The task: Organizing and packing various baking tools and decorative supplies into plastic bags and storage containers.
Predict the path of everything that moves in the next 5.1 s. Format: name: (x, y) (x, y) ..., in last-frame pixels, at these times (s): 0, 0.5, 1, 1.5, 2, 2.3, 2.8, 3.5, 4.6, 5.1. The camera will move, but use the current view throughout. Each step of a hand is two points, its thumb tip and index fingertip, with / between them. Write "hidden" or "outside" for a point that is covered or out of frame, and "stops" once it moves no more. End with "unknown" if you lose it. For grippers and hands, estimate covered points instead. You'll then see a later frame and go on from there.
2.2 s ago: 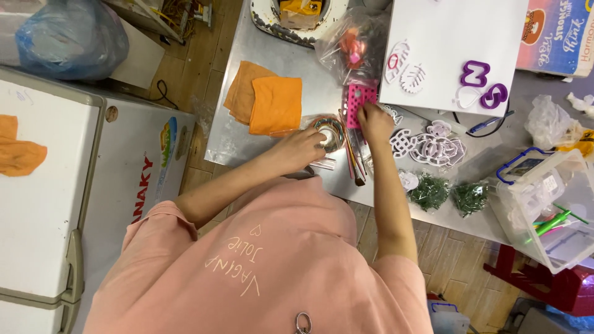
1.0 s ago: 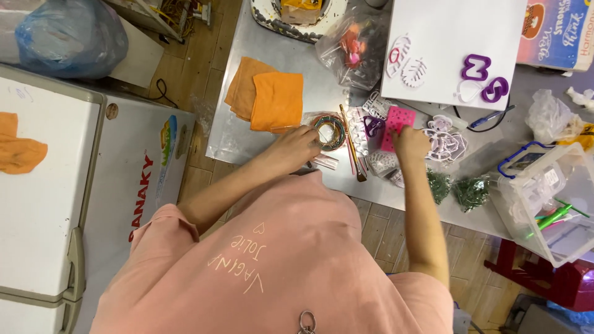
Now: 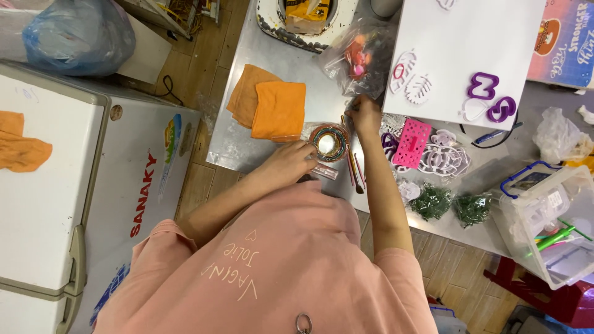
small clear bag of metal pieces: hidden hidden hidden hidden (380, 204) (374, 196) (382, 196) (387, 199) (425, 213) (477, 250)
left hand: (307, 170)/(311, 166) (307, 168)/(312, 165) (312, 167)/(314, 164) (322, 180)/(329, 166) (346, 198)/(355, 195) (387, 206)/(410, 195) (380, 197)/(388, 184) (376, 194)/(379, 184) (425, 207)/(429, 199) (496, 246)/(501, 240)
right hand: (347, 113)/(357, 103) (342, 108)/(352, 100) (337, 110)/(345, 106) (329, 168)/(332, 163) (364, 200)/(375, 195) (363, 193)/(363, 186) (389, 204)/(392, 189) (388, 206)/(397, 194) (432, 218)/(438, 210) (487, 248)/(486, 241)

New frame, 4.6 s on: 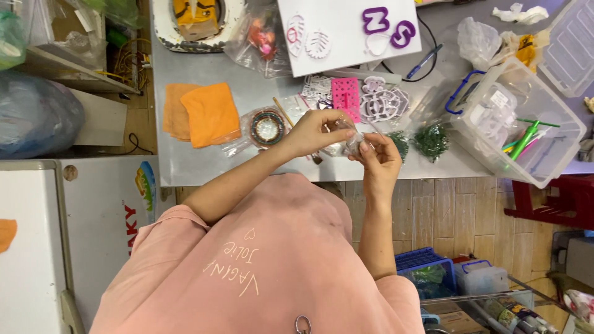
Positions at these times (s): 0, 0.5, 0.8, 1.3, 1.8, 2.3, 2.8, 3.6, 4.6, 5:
small clear bag of metal pieces: (355, 142) (429, 163) (466, 170) (476, 165) (486, 152) (483, 142) (475, 151) (534, 141) hidden hidden
left hand: (350, 135)/(353, 127) (442, 151)/(444, 143) (477, 153)/(496, 144) (497, 149)/(493, 143) (449, 102)/(455, 86) (493, 149)/(497, 136) (478, 143)/(478, 138) (464, 144)/(462, 139) (420, 158)/(416, 150) (380, 130)/(376, 109)
right hand: (365, 144)/(368, 135) (441, 158)/(438, 153) (471, 167)/(465, 159) (482, 164)/(480, 154) (504, 152)/(508, 143) (500, 149)/(489, 146) (477, 156)/(475, 149) (537, 137)/(541, 135) (452, 54)/(455, 51) (383, 108)/(395, 93)

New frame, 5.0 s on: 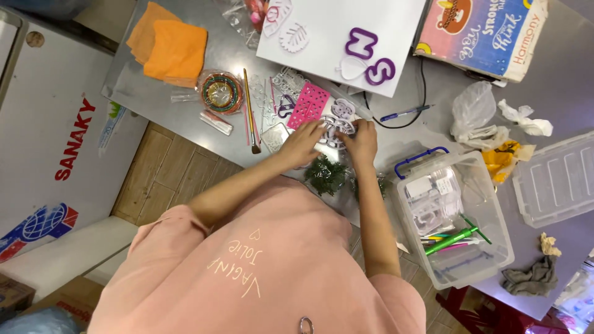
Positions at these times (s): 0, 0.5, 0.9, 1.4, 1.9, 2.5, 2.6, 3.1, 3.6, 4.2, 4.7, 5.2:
stack of white outline cutters: (336, 128) (376, 170) (338, 173) (314, 82) (303, 26) (308, 16) stops
bagged set of white nested cutters: hidden (356, 140) (356, 140) (354, 135) (373, 159) (458, 202) (461, 197) (479, 196) (465, 182) (461, 176) (453, 174) (453, 174)
left hand: (321, 152)/(326, 131) (342, 129)/(346, 108) (331, 190)/(343, 164) (319, 79)/(323, 63) outside (326, 99)/(326, 78) (330, 110)/(331, 88) (328, 128)/(330, 106) (419, 221)/(431, 193) (423, 245)/(452, 228) (402, 222)/(424, 199) (355, 200)/(370, 187)
right hand: (337, 134)/(356, 126) (386, 178)/(389, 175) (335, 174)/(340, 164) (347, 143)/(362, 133) (367, 171)/(403, 156) (455, 211)/(468, 202) (457, 205)/(462, 197) (479, 208)/(491, 201) (470, 196)/(486, 188) (463, 193)/(475, 187) (460, 198)/(469, 193) (439, 209)/(460, 206)

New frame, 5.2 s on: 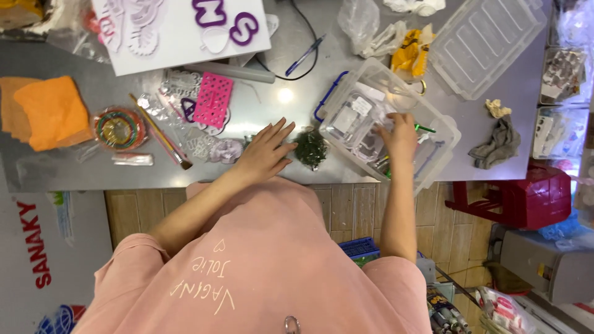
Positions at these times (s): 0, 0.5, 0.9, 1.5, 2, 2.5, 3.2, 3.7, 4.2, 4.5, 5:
white lettering cutter: (183, 83) (183, 83) (183, 82) (175, 84) (290, 145) (350, 118) (384, 140) (380, 119) (388, 144) (374, 151) (368, 144)
left hand: (289, 164)/(295, 145) (231, 148)/(230, 134) (184, 85)/(153, 72) (167, 87)/(155, 87) (283, 137)/(277, 121) (296, 140)/(297, 124) (283, 137)/(282, 127) (276, 139)/(275, 129) (269, 142)/(269, 131) stops
right hand: (375, 130)/(391, 118) (360, 143)/(368, 138) (364, 153)/(369, 153) (359, 155)/(363, 155) (315, 154)/(320, 136) (350, 129)/(374, 130) (389, 146)/(394, 149) (378, 132)/(385, 138) (392, 151)/(398, 155) (380, 156)/(386, 159) (371, 152)/(386, 149)

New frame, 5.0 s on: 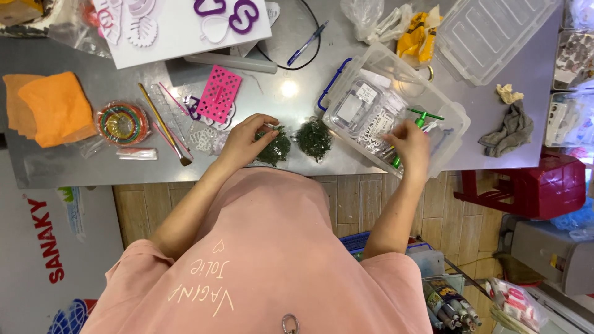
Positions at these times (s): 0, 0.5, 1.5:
bag of green decorative sprigs: (272, 147) (272, 147) (492, 92)
bag of green decorative sprigs: (314, 138) (314, 138) (533, 80)
left hand: (276, 133)/(275, 123) (271, 160)/(271, 123) (308, 161)/(294, 112)
right hand: (380, 139)/(395, 136) (338, 162)/(348, 153) (515, 87)/(542, 88)

